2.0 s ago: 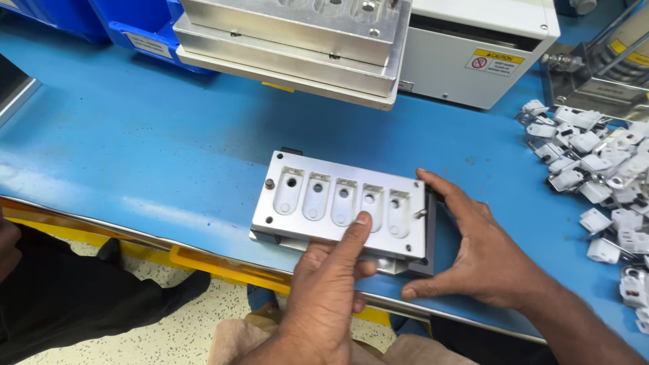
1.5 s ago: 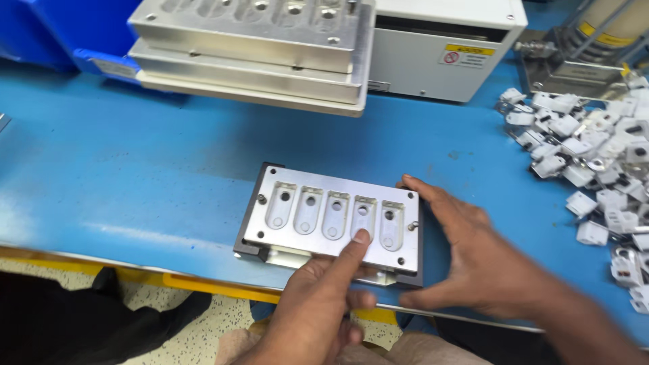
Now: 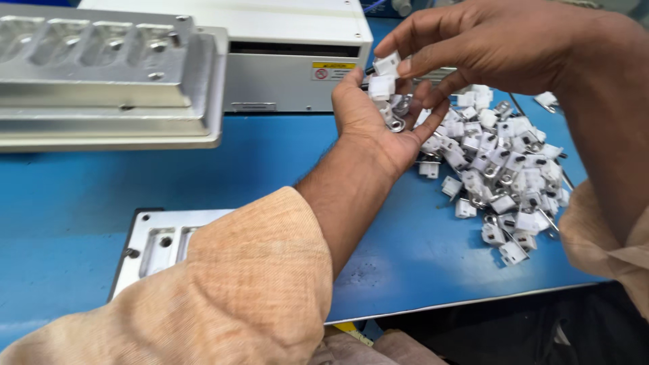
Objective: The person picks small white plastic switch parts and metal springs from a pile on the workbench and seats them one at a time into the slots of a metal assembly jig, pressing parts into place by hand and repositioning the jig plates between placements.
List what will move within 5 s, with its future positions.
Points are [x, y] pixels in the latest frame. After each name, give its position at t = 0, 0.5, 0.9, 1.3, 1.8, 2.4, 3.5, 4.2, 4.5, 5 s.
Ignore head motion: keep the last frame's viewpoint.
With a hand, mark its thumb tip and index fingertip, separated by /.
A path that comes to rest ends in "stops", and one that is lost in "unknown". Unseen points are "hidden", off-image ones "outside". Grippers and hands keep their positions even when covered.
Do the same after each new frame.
handful of white switch parts: [387, 93] [309, 135] [73, 274] [36, 187] [70, 184] [54, 152] [32, 140] outside outside outside
white switch part with metal tab: hidden hidden [157, 19] [146, 33] stops
white switch part with metal tab: hidden hidden hidden hidden [80, 61] [119, 24] hidden [102, 31] stops
white switch part with metal tab: hidden hidden hidden hidden [69, 156] [43, 117] outside [35, 19] [57, 28] [57, 28]
left hand: [360, 69]/[403, 67] [278, 73]/[325, 87] [25, 198]/[106, 209] outside/[77, 122] outside/[110, 112] outside/[68, 79] outside/[40, 50] outside outside outside
right hand: [404, 75]/[386, 53] outside [159, 17]/outside outside [110, 70]/[84, 46] [118, 26]/outside outside outside outside outside

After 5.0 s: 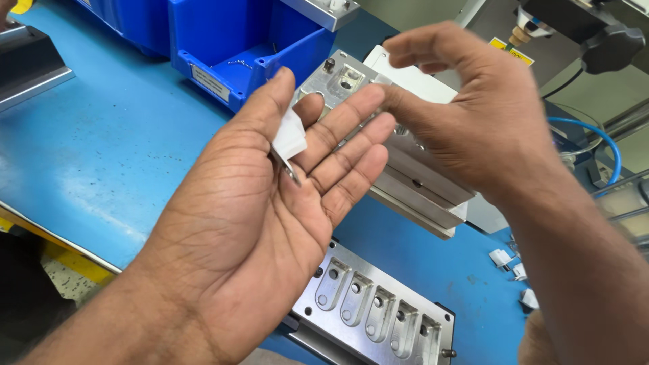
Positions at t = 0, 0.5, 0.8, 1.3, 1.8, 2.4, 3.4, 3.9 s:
handful of white switch parts: [289, 142] [314, 142] hidden hidden hidden hidden hidden hidden
white switch part with metal tab: [289, 142] [314, 142] [351, 66] [346, 80] [346, 80] hidden hidden hidden
handful of white switch parts: hidden hidden hidden hidden hidden hidden [511, 295] [549, 334]
white switch part with metal tab: hidden hidden hidden hidden hidden [548, 275] [605, 241] [643, 293]
left hand: [271, 83]/[317, 114] [274, 54]/[356, 115] [261, 67]/[322, 127] [293, 113]/[319, 149] [578, 295]/[513, 249] [496, 285]/[500, 253] [526, 244]/[537, 265] [583, 287]/[586, 316]
right hand: [372, 85]/[394, 43] [349, 151]/[346, 124] [345, 65]/[366, 36] [537, 153]/[559, 126] [536, 92]/[529, 79] [531, 292]/[526, 260] [598, 239]/[595, 227] outside/[639, 271]

